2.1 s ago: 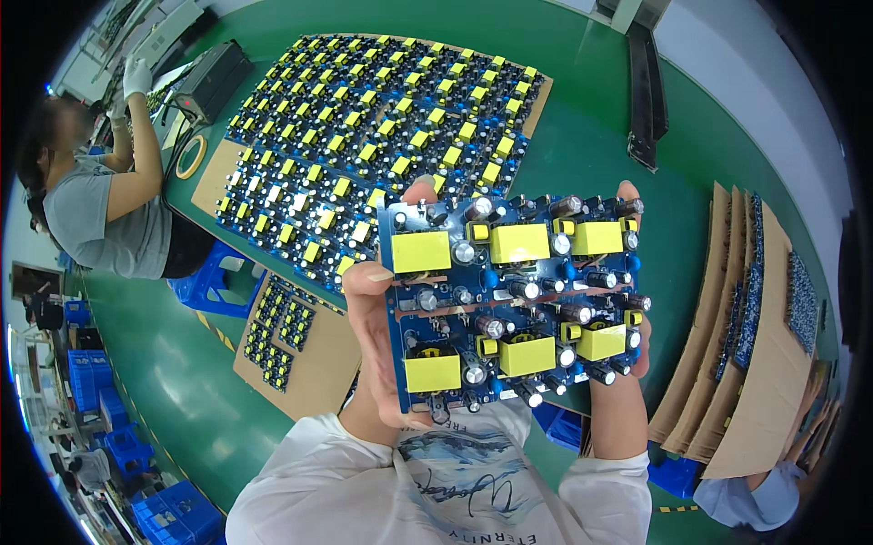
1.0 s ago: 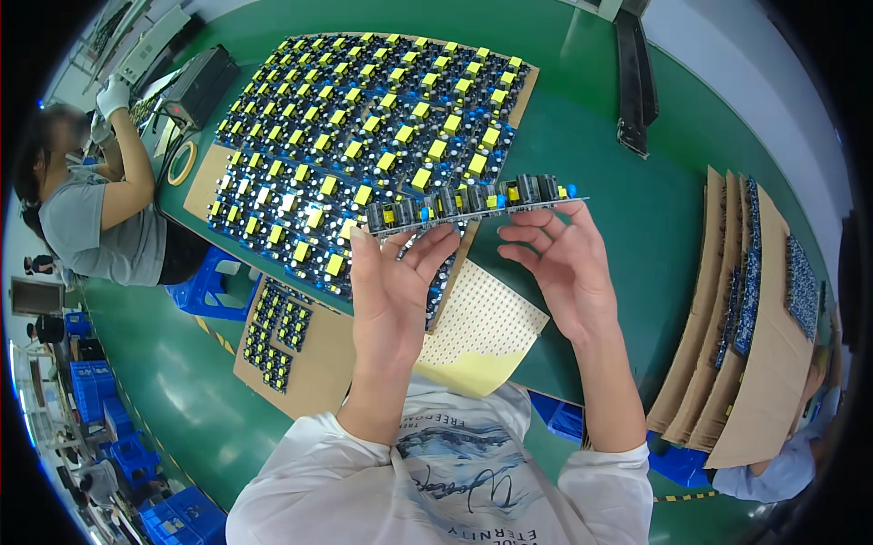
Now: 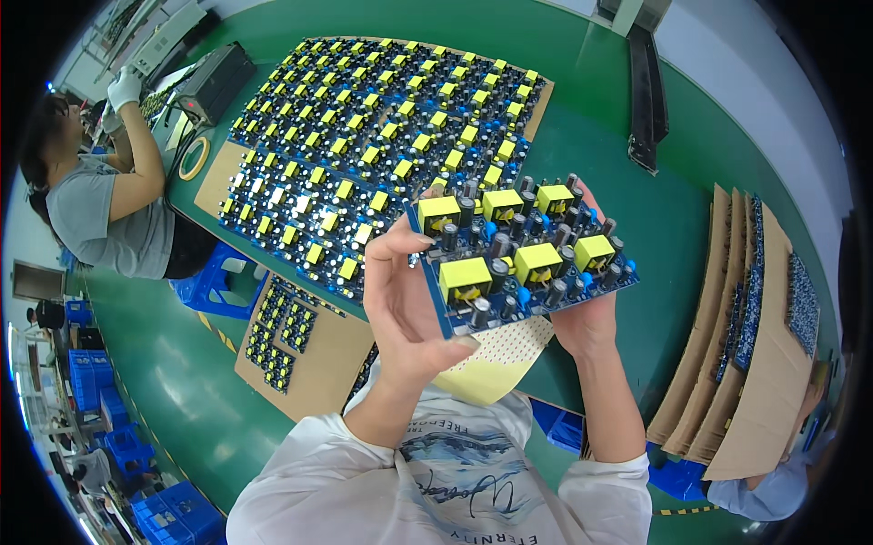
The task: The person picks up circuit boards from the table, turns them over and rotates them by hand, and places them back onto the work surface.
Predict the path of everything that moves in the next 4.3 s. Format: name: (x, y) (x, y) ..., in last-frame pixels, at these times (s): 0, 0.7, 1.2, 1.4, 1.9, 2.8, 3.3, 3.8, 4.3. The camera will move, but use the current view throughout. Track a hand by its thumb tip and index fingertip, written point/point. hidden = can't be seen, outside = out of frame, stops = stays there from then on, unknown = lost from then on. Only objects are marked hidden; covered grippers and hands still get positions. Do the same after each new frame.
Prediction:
blue circuit board panel with six yellow transformers: (522, 253) (523, 271) (513, 273) (514, 270) (518, 260) (588, 270) (550, 287) (573, 281) (511, 235)
left hand: (475, 335)/(417, 229) (492, 391)/(395, 220) (468, 405)/(373, 208) (467, 395)/(372, 201) (487, 376)/(385, 198) (447, 243)/(491, 221) (398, 235)/(475, 219) (457, 283)/(515, 251) (488, 323)/(465, 223)
right hand: (589, 295)/(568, 187) (620, 314)/(560, 196) (596, 334)/(567, 197) unknown

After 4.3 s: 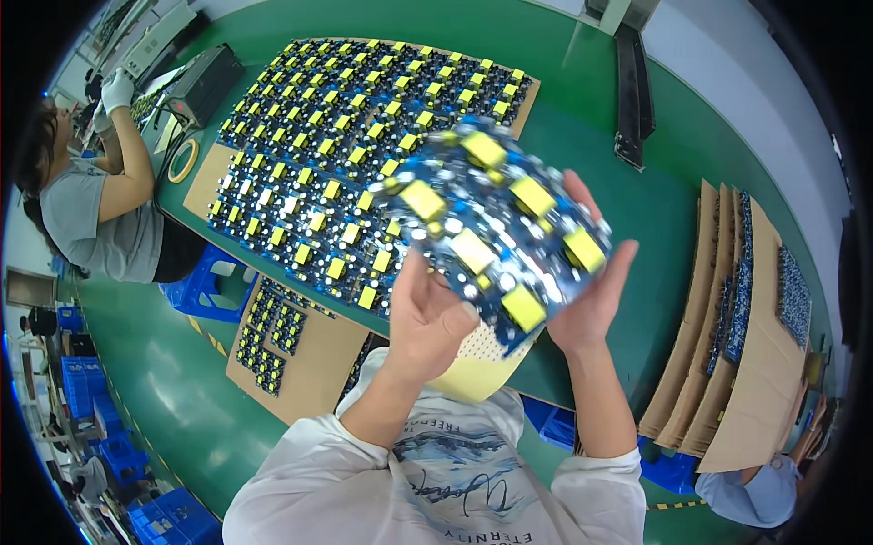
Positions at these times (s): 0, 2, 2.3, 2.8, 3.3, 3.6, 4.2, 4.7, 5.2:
blue circuit board panel with six yellow transformers: (496, 232) (454, 256) (454, 248) (453, 251) (464, 256) (466, 258) (474, 258) (484, 248) (478, 236)
left hand: (475, 319)/(451, 221) (345, 371)/(376, 242) (346, 319)/(372, 228) (361, 326)/(368, 231) (346, 336)/(362, 247) (361, 340)/(371, 240) (413, 354)/(353, 188) (451, 336)/(359, 185) (449, 301)/(371, 183)
right hand: (641, 245)/(564, 180) (566, 360)/(558, 177) (560, 343)/(553, 197) (564, 357)/(552, 219) (577, 363)/(568, 192) (583, 349)/(575, 171) (595, 343)/(563, 172) (611, 321)/(564, 171) (598, 299)/(561, 179)

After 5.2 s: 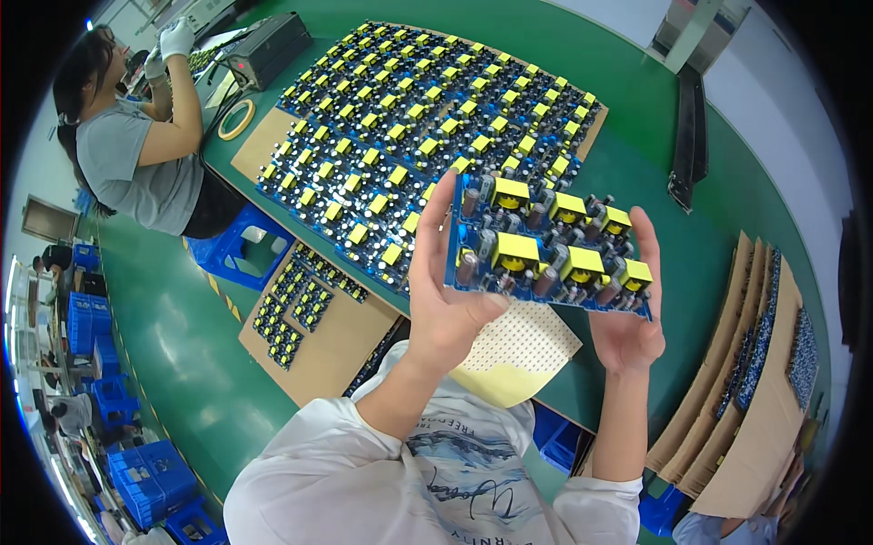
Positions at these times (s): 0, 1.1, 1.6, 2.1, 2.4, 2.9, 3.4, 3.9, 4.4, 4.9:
blue circuit board panel with six yellow transformers: (552, 248) (545, 232) (537, 236) (532, 240) (533, 236) (545, 235) (559, 240) (555, 243) (297, 133) (262, 142)
left hand: (525, 305)/(452, 177) (479, 249)/(453, 186) (487, 247)/(447, 180) (484, 255)/(446, 186) (483, 246)/(451, 189) (504, 254)/(461, 195) (527, 285)/(464, 197) (457, 229)/(470, 187) (255, 179)/(255, 160) (238, 161)/(235, 157)
right hand: (652, 326)/(625, 209) (656, 297)/(610, 222) (625, 265)/(594, 235) (616, 262)/(587, 234) (624, 256)/(588, 230) (646, 267)/(602, 220) (666, 281)/(618, 225) (661, 299)/(628, 230) (635, 292)/(609, 211) (626, 268)/(597, 217)

